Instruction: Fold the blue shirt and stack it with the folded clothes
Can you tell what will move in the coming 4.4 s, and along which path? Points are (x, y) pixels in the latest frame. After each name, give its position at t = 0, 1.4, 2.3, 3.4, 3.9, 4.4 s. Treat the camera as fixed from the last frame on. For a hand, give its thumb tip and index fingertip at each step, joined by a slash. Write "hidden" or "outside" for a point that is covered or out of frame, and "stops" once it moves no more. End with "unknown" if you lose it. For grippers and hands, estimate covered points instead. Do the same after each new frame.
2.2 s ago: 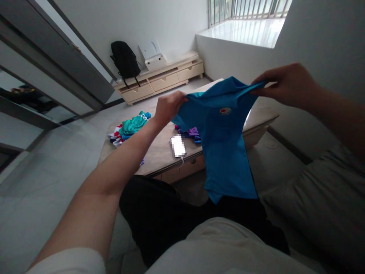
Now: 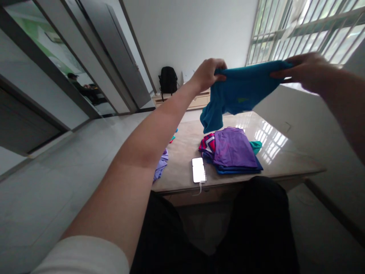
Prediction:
blue shirt: (240, 90) (231, 149) stops
lavender shirt: (161, 164) (154, 167) (153, 166) (162, 231) hidden hidden
purple and red patterned garment: (136, 172) (136, 172) (136, 172) (136, 172) (157, 172) (143, 176)
left hand: (224, 76)/(224, 74) (159, 164)/(158, 161) (166, 162)/(164, 163) unknown
right hand: (271, 74)/(278, 69) (214, 191)/(212, 191) (214, 188)/(212, 188) (169, 258)/(167, 255) unknown

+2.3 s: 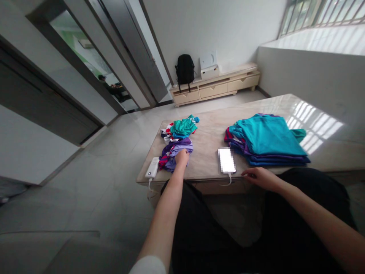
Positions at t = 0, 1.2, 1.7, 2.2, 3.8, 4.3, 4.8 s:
lavender shirt: (180, 155) (204, 214) hidden hidden (248, 241) (312, 241) (269, 227)
purple and red patterned garment: (165, 159) (165, 159) (184, 160) (174, 162) stops
right hand: (246, 178)/(242, 177) (215, 239)/(210, 236) unknown

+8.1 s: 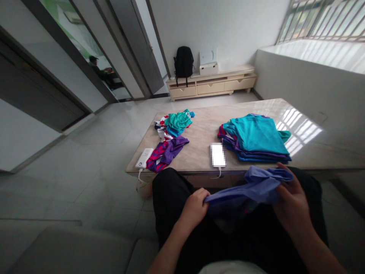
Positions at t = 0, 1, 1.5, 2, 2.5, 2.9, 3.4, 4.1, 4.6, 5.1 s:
lavender shirt: (245, 195) (228, 212) (225, 207) (230, 200) (229, 200) (231, 203) (246, 235) (237, 228) (240, 198) (244, 202)
left hand: (206, 202)/(213, 200) (205, 225)/(215, 223) (197, 201)/(203, 200) (202, 208)/(204, 197) (198, 192)/(200, 192) (197, 191)/(206, 192) (234, 207)/(242, 210) (241, 204)/(228, 196) (240, 216)/(233, 185) (231, 194)/(235, 187)
right hand: (270, 180)/(278, 165) (256, 216)/(247, 208) (249, 203)/(247, 196) (261, 189)/(258, 182) (259, 184)/(256, 180) (268, 188)/(260, 190) (243, 204)/(243, 208) (235, 205)/(227, 199) (256, 182)/(255, 180) (264, 186)/(263, 179)

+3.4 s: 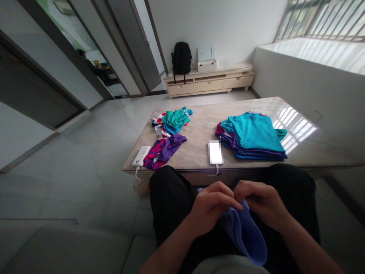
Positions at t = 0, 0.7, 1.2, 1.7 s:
lavender shirt: (242, 231) (233, 224) (236, 195) (240, 199)
left hand: (231, 204)/(238, 207) (237, 201)/(225, 193) (237, 213)/(230, 182) (228, 191)/(232, 185)
right hand: (240, 201)/(240, 205) (232, 201)/(224, 196) (253, 179)/(251, 177) (261, 183)/(259, 176)

